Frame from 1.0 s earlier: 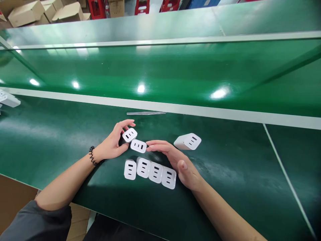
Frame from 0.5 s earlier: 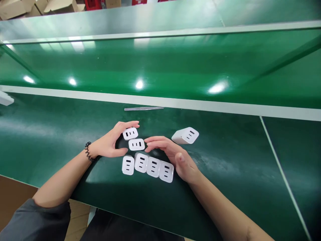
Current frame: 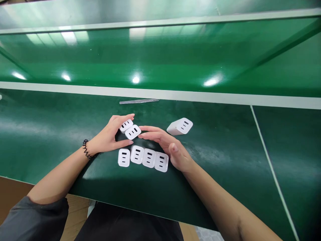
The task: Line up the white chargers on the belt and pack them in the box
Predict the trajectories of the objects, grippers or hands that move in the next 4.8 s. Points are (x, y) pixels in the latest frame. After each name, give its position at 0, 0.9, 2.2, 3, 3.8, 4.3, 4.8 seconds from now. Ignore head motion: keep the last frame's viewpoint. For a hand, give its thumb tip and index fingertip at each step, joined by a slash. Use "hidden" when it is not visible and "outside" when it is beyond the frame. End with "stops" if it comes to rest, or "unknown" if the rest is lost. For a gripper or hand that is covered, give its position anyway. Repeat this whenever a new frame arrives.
white charger: (126, 126) (130, 133) (131, 133) (130, 133) (131, 133) (130, 132) (124, 131)
white charger: (133, 132) (141, 134) stops
left hand: (130, 142)/(135, 115) (131, 142)/(136, 119) (132, 142)/(136, 122) (132, 142)/(136, 122) (132, 142)/(136, 123) (129, 141)/(135, 121) (122, 131)/(133, 125)
right hand: (172, 145)/(142, 138) (147, 173)/(145, 144) (156, 172)/(151, 148) (154, 170)/(152, 150) stops

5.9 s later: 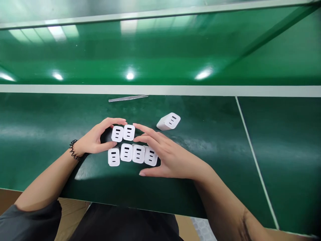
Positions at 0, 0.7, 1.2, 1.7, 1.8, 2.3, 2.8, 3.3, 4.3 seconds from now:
white charger: (117, 134) (118, 133) (119, 133) (120, 133) (121, 133) (130, 134) (131, 134) stops
white charger: (129, 133) (129, 133) (130, 134) (131, 135) (133, 133) (144, 134) stops
left hand: (115, 142)/(126, 123) (117, 143)/(125, 123) (119, 143)/(125, 123) (120, 144)/(124, 125) (120, 143)/(123, 125) (126, 141)/(132, 124) (123, 138)/(130, 127) stops
right hand: (141, 170)/(135, 143) (146, 167)/(142, 146) (143, 170)/(141, 147) (145, 153)/(132, 136) (149, 146)/(133, 135) (159, 135)/(150, 141) (156, 134)/(145, 130) (156, 129)/(143, 129) (155, 131)/(143, 129)

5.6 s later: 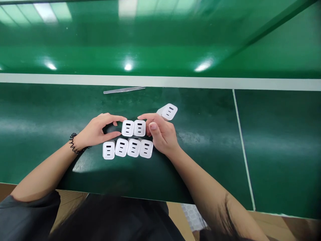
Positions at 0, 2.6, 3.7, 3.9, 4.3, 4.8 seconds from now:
left hand: (120, 133)/(126, 122) (110, 230)/(101, 209) (122, 161)/(118, 145) (122, 163)/(120, 145) (123, 165)/(122, 144) (123, 167)/(123, 143)
right hand: (151, 122)/(139, 121) (155, 224)/(153, 227) (136, 154)/(136, 143) (136, 156)/(134, 144) (135, 158)/(132, 145) (136, 163)/(136, 143)

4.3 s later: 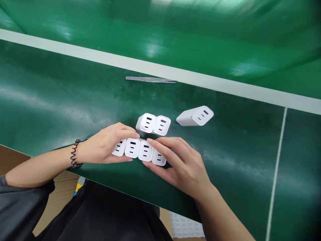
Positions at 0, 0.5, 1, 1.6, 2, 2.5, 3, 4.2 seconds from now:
white charger: (146, 123) (146, 123) (146, 123) (146, 123) (146, 123) (123, 122) (123, 128) (127, 117)
white charger: (161, 125) (161, 125) (161, 125) (161, 125) (161, 125) (161, 125) (161, 125) (144, 119)
white charger: (196, 116) (196, 116) (196, 116) (196, 116) (196, 116) (196, 116) (194, 117) (192, 130)
left hand: (132, 161)/(139, 137) (132, 162)/(141, 138) (132, 161)/(142, 136) (131, 161)/(143, 136) (130, 165)/(143, 138) (132, 134)/(138, 101) (126, 126)/(142, 112) (127, 128)/(144, 105)
right hand: (146, 156)/(149, 142) (147, 162)/(155, 140) (151, 163)/(156, 142) (154, 161)/(157, 142) (154, 163)/(159, 141) (166, 143)/(156, 126) (195, 128)/(198, 107) (185, 138)/(216, 126)

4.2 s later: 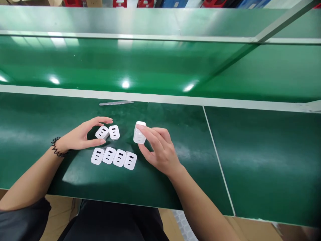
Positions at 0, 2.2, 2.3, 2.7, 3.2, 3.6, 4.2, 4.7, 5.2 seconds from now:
white charger: (102, 133) outside outside outside stops
white charger: (114, 132) outside outside outside stops
white charger: (140, 133) outside outside outside stops
row of four white chargers: (114, 157) (114, 157) (114, 157) (114, 157) (118, 160) (115, 166) (89, 160) (40, 221) outside
left hand: (103, 141)/(111, 122) outside outside (20, 143)/(2, 117) (121, 174)/(124, 147) (123, 181)/(123, 156) (77, 166)/(99, 145) (9, 212)/(52, 186) outside

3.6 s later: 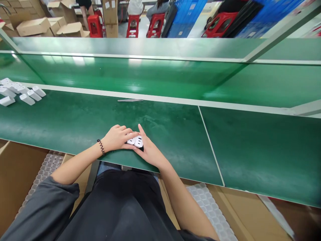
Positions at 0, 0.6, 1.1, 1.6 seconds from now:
row of four white chargers: (131, 140) (117, 128) (84, 162) (36, 179)
left hand: (137, 148)/(137, 134) (115, 122)/(122, 121) (68, 151)/(87, 147) (6, 230)/(24, 218)
right hand: (133, 146)/(139, 124) (135, 148)/(140, 128) (86, 170)/(69, 155) (17, 180)/(26, 169)

